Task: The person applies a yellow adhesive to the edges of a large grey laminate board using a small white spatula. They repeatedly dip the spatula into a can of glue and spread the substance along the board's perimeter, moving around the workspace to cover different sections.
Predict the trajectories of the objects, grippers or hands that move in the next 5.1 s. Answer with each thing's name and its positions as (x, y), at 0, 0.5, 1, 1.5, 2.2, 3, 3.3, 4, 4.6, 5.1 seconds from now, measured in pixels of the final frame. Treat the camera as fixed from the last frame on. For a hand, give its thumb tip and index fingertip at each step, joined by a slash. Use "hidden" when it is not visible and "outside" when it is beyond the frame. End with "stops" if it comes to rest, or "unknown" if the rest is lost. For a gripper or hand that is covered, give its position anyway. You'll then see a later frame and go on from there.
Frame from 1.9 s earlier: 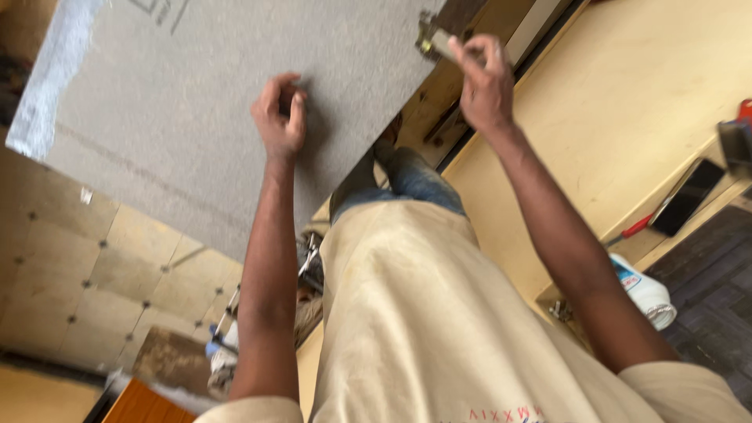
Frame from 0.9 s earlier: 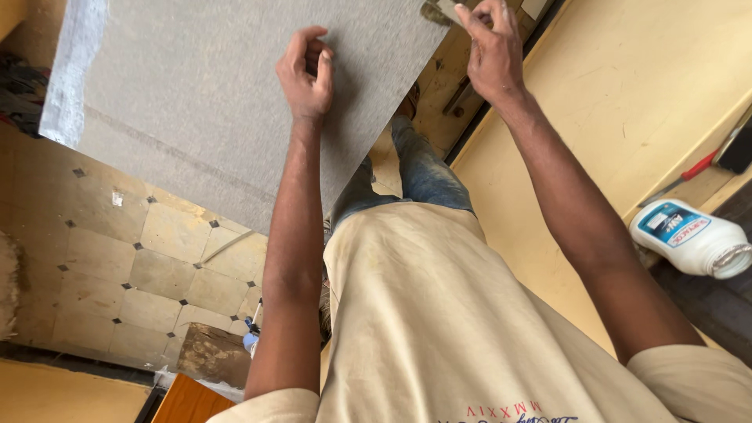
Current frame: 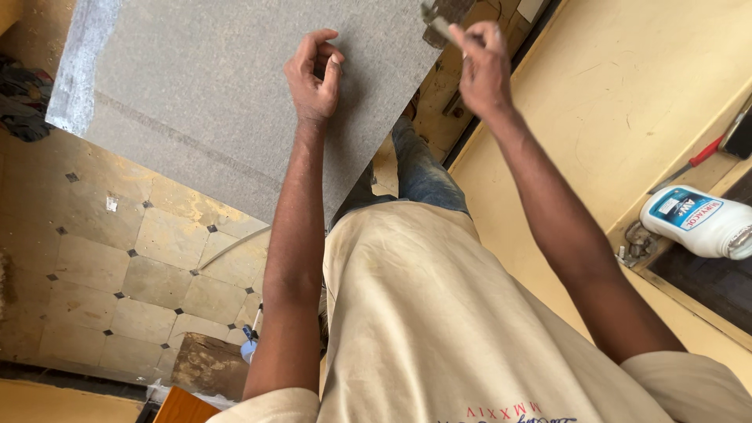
small white spatula: (444, 27) (424, 52) (408, 90) (396, 87) (436, 54) (396, 120) (384, 107) (411, 65) (442, 10) outside
left hand: (330, 57)/(334, 36) (331, 55)/(334, 35) (329, 57)/(334, 36) (320, 70)/(323, 51) (324, 70)/(327, 53) (309, 71)/(310, 57) (311, 73)/(315, 56) (310, 73)/(313, 61) stops
right hand: (466, 50)/(452, 26) (449, 59)/(428, 52) (434, 109)/(412, 91) (435, 94)/(406, 80) (457, 83)/(440, 55) (425, 137)/(402, 117) (421, 115)/(395, 101) (435, 90)/(417, 67) unknown

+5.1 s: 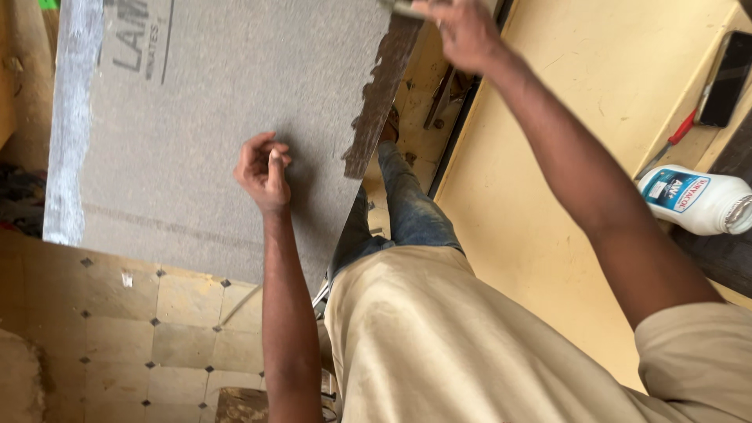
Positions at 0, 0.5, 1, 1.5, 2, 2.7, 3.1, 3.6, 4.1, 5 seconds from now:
small white spatula: (405, 7) (357, 162) (353, 162) (354, 167) (339, 185) (359, 214) (377, 169) (351, 211) (355, 196) (332, 232)
left hand: (273, 148)/(273, 137) (274, 143)/(272, 132) (274, 143)/(272, 129) (267, 142)/(265, 129) (248, 176)/(245, 164) (248, 177)/(245, 165) (242, 178)/(242, 169) (248, 176)/(257, 176) (249, 175)/(254, 177) (249, 174)/(249, 164)
right hand: (445, 27)/(422, 10) (390, 167)/(362, 162) (378, 173)/(356, 160) (383, 180)/(359, 164) (363, 188)/(343, 179) (380, 219)/(368, 208) (405, 187)/(382, 169) (385, 218)/(358, 203) (384, 207)/(360, 190) (356, 245)/(339, 228)

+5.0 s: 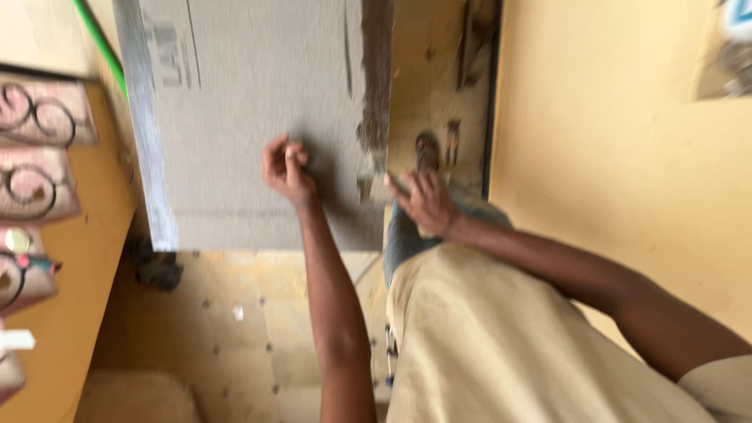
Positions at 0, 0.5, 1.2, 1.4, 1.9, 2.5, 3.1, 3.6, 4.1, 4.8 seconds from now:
small white spatula: (381, 187) (380, 171) outside outside outside outside outside outside outside outside
left hand: (287, 145)/(285, 137) (285, 140)/(283, 131) (284, 146)/(282, 136) (280, 147)/(277, 140) (295, 66)/(275, 53) outside outside outside outside outside
right hand: (409, 195)/(385, 179) (419, 175)/(387, 163) outside outside outside outside outside outside outside outside

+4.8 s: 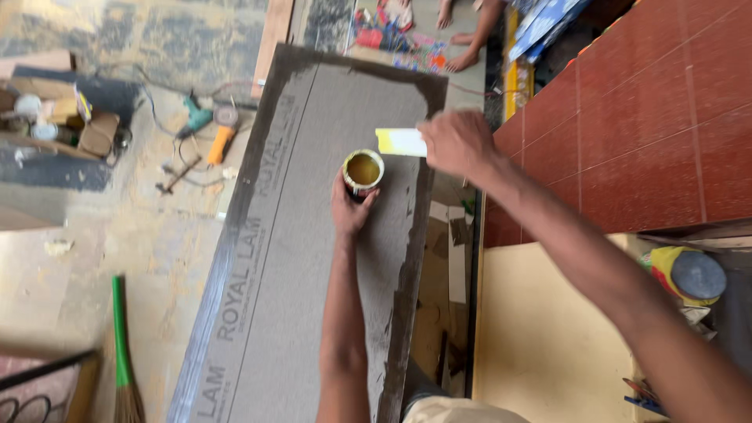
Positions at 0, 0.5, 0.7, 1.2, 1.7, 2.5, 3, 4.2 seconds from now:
small white spatula: (405, 142) (369, 158) (372, 160) (380, 163) (392, 169) (407, 171) (407, 169) (461, 318)
left hand: (376, 189)/(344, 164) (379, 190)/(343, 165) (381, 191)/(344, 164) (381, 192)/(344, 165) (381, 191)/(344, 165) (380, 192)/(344, 166) (380, 192)/(344, 166) outside
right hand: (428, 135)/(429, 137) (384, 146)/(381, 144) (382, 147)/(379, 144) (397, 152)/(392, 153) (398, 181)/(406, 170) (413, 171)/(406, 181) (408, 162)/(394, 174) (475, 304)/(452, 311)

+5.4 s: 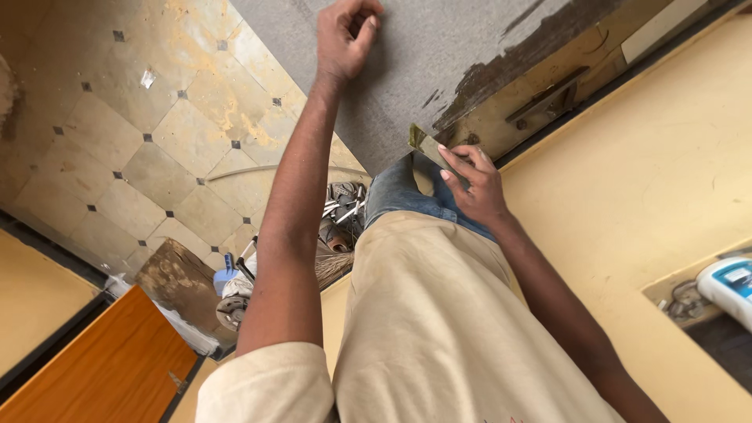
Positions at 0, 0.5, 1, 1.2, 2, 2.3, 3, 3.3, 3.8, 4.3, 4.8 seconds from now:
small white spatula: (432, 149) (431, 149) (403, 176) (386, 179) (385, 165) (373, 175) (335, 147) (321, 133) (295, 98) (350, 151) (360, 188)
right hand: (444, 174)/(440, 149) (433, 175)/(440, 149) (404, 198)/(410, 172) (386, 202)/(394, 178) (371, 188)/(388, 168) (364, 195)/(382, 178) (311, 151)/(338, 154) (292, 137)/(319, 143) (267, 94)/(295, 104) (323, 148)/(346, 159) (336, 202)/(357, 198)

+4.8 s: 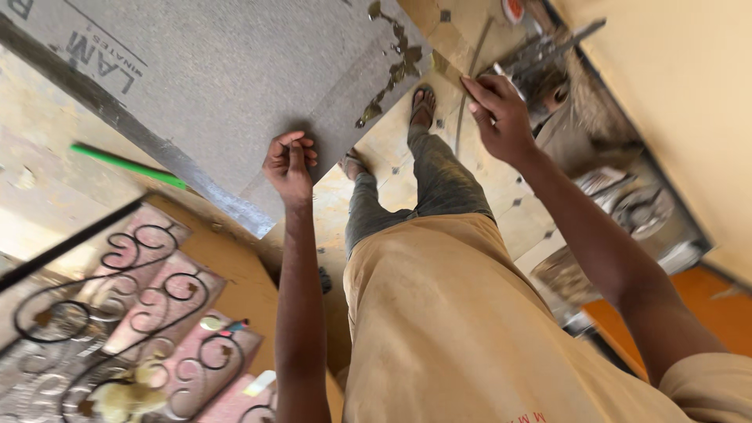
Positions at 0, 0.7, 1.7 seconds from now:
small white spatula: (452, 74) outside outside
left hand: (294, 141)/(300, 135) (297, 109)/(297, 95) (290, 110)/(293, 102)
right hand: (471, 103)/(465, 77) outside outside

